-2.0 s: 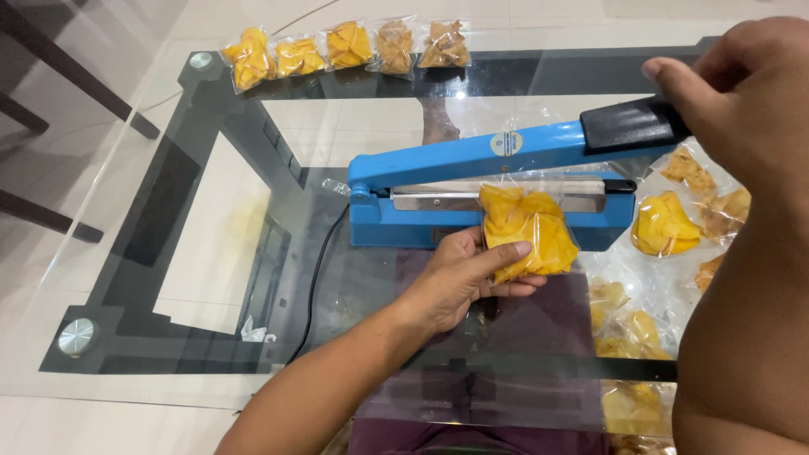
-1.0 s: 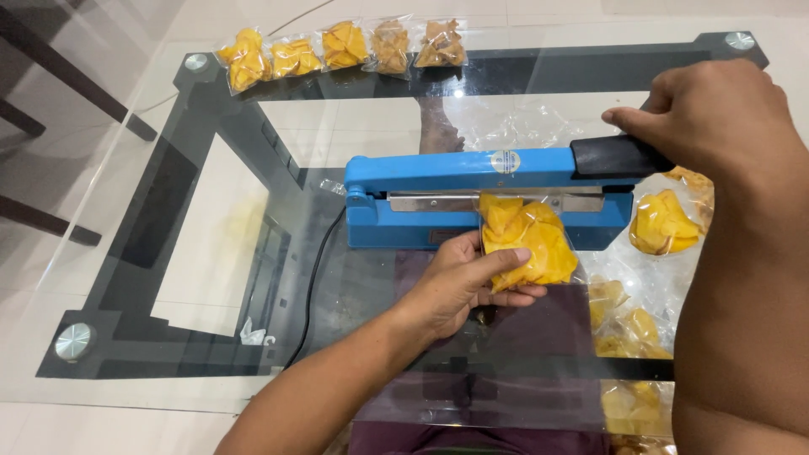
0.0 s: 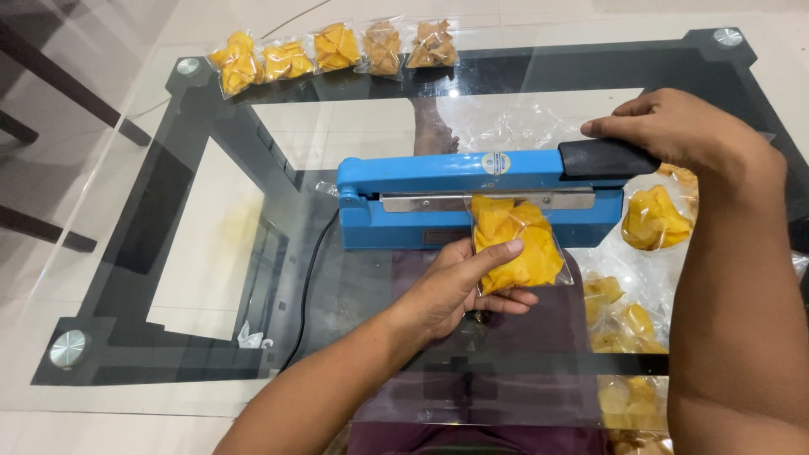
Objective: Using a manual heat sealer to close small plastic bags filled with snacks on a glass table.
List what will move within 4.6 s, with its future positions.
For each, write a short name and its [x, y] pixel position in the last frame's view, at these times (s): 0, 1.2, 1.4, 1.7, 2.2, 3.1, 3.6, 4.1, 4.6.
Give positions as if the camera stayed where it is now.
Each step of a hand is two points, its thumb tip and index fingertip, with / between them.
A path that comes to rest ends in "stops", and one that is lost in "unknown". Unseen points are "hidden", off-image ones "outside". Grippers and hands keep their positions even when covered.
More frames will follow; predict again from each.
clear bag of yellow chips: [518, 243] [525, 221] [526, 220] [525, 220] [517, 242] [527, 215] [528, 214] [526, 216] [516, 241]
left hand: [519, 246]/[526, 245] [492, 227]/[533, 240] [492, 227]/[531, 240] [492, 226]/[531, 241] [510, 232]/[529, 250] [483, 226]/[546, 240] [484, 226]/[545, 236] [491, 228]/[546, 240] [524, 253]/[539, 262]

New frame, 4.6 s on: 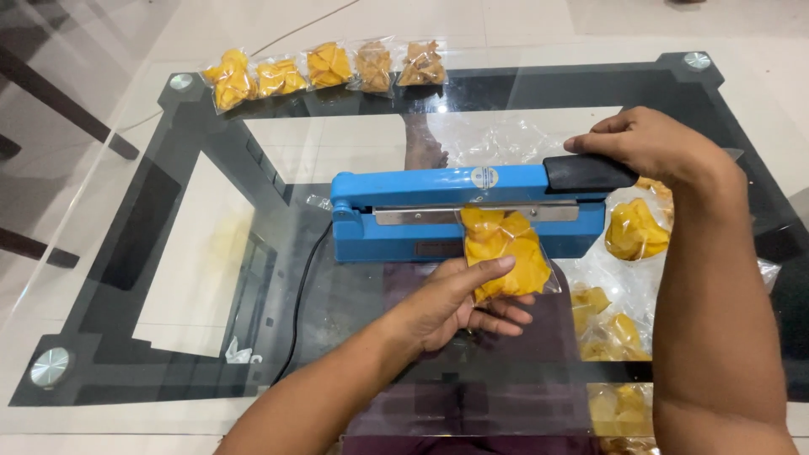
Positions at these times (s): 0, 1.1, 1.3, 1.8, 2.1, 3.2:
clear bag of yellow chips: [506, 252] [518, 235] [519, 222] [516, 237] stops
left hand: [513, 263]/[528, 272] [492, 248]/[539, 260] [476, 240]/[533, 246] [493, 249]/[537, 264] [492, 242]/[533, 262] [485, 237]/[526, 256]

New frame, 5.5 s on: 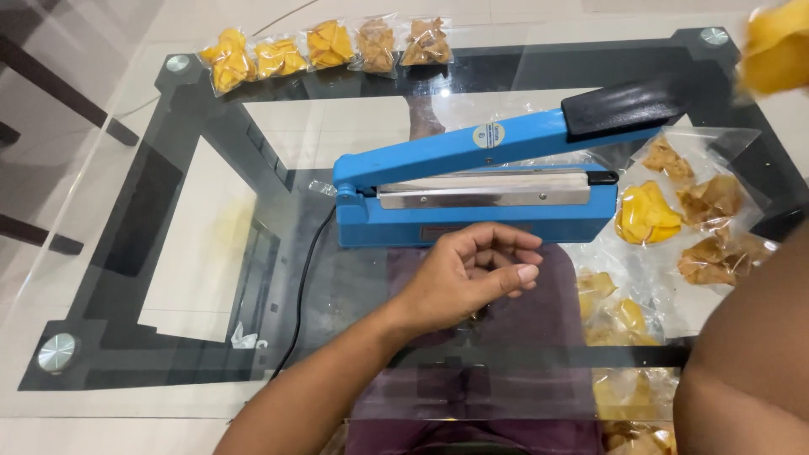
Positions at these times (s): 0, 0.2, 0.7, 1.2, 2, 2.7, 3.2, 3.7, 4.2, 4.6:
clear bag of yellow chips: hidden [728, 94] [698, 135] [705, 130] stops
clear bag of brown snacks: [375, 49] [375, 49] [375, 49] [375, 49] [375, 49] [388, 91] [273, 41] [450, 204] [567, 270] [544, 282]
left hand: [532, 275]/[535, 244] [525, 269]/[534, 246] [530, 272]/[538, 249] [411, 160]/[428, 157] [375, 101]/[372, 43] [383, 121]/[380, 98] [299, 61]/[280, 37] [485, 252]/[445, 178] [541, 303]/[544, 244] [533, 294]/[530, 264]

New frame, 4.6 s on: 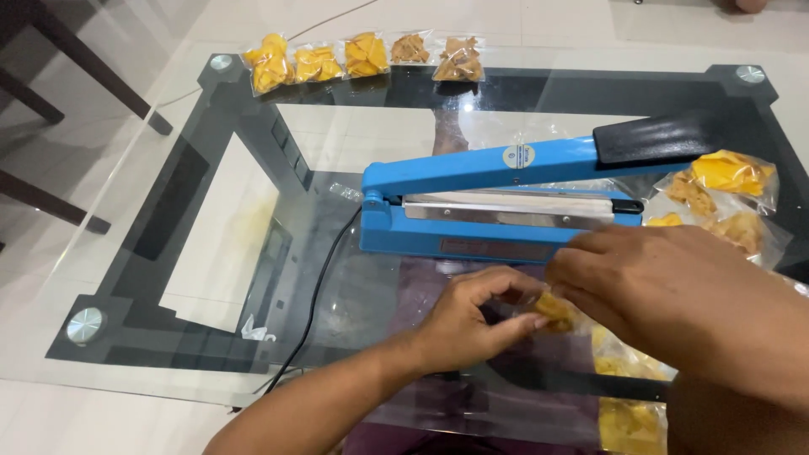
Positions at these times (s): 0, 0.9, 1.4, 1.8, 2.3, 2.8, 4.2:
clear bag of brown snacks: [556, 310] [524, 296] [508, 297] [512, 297] [522, 293] [525, 307] [519, 250]
left hand: [543, 320]/[543, 290] [541, 321]/[536, 260] [534, 310]/[530, 282] [526, 299]/[536, 273] [513, 271]/[536, 268] [500, 258]/[540, 280] [506, 264]/[521, 255]
right hand: [562, 297]/[573, 296] [571, 296]/[527, 273] [560, 300]/[567, 294] [565, 299]/[561, 293] [579, 257]/[572, 190] [608, 229]/[589, 237] [714, 100]/[733, 104]

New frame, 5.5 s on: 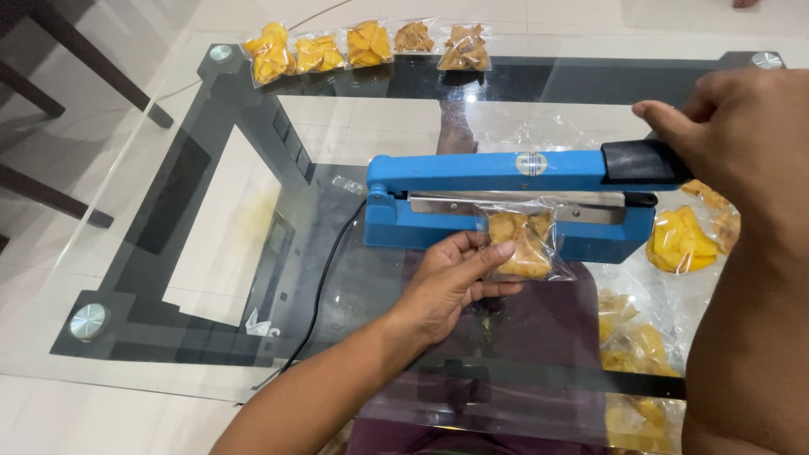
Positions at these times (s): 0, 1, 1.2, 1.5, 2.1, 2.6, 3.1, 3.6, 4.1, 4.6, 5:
clear bag of brown snacks: [522, 243] [516, 245] [515, 243] [529, 221] [531, 214] [531, 213] [531, 213] [531, 213] [531, 214] [515, 243] [530, 220]
left hand: [509, 249]/[505, 242] [509, 244]/[519, 246] [525, 265]/[531, 272] [496, 252]/[542, 247] [486, 246]/[539, 235] [485, 245]/[539, 235] [485, 245]/[540, 234] [485, 245]/[539, 235] [484, 245]/[540, 235] [523, 267]/[532, 273] [500, 251]/[538, 241]
right hand: [634, 116]/[688, 136] [605, 140]/[635, 168] [605, 140]/[631, 167] [604, 141]/[631, 171] [605, 141]/[626, 169] [608, 142]/[638, 175] [605, 140]/[627, 170] [606, 142]/[627, 169] [606, 142]/[630, 172] [605, 141]/[624, 170] [605, 141]/[625, 167]

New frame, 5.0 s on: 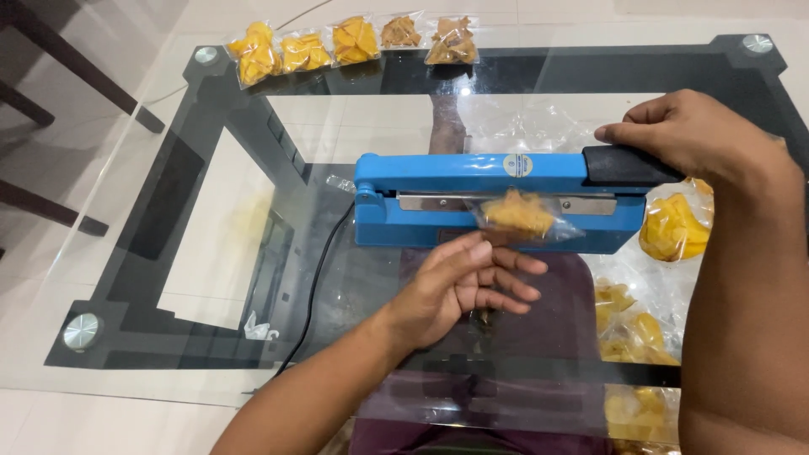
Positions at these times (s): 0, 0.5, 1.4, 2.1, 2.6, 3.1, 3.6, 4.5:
clear bag of brown snacks: [518, 215] [519, 206] [516, 219] [515, 208] [512, 229] [505, 237] [535, 270] [547, 303]
left hand: [489, 247]/[528, 235] [468, 241]/[529, 227] [486, 240]/[529, 236] [466, 236]/[532, 229] [485, 246]/[535, 249] [511, 257]/[524, 265] [533, 293]/[539, 300] [530, 340]/[551, 314]
right hand: [594, 131]/[615, 157] [594, 132]/[615, 160] [595, 131]/[619, 162] [599, 130]/[610, 157] [596, 130]/[611, 159] [594, 130]/[613, 161] [646, 62]/[640, 102] [567, 256]/[574, 183]

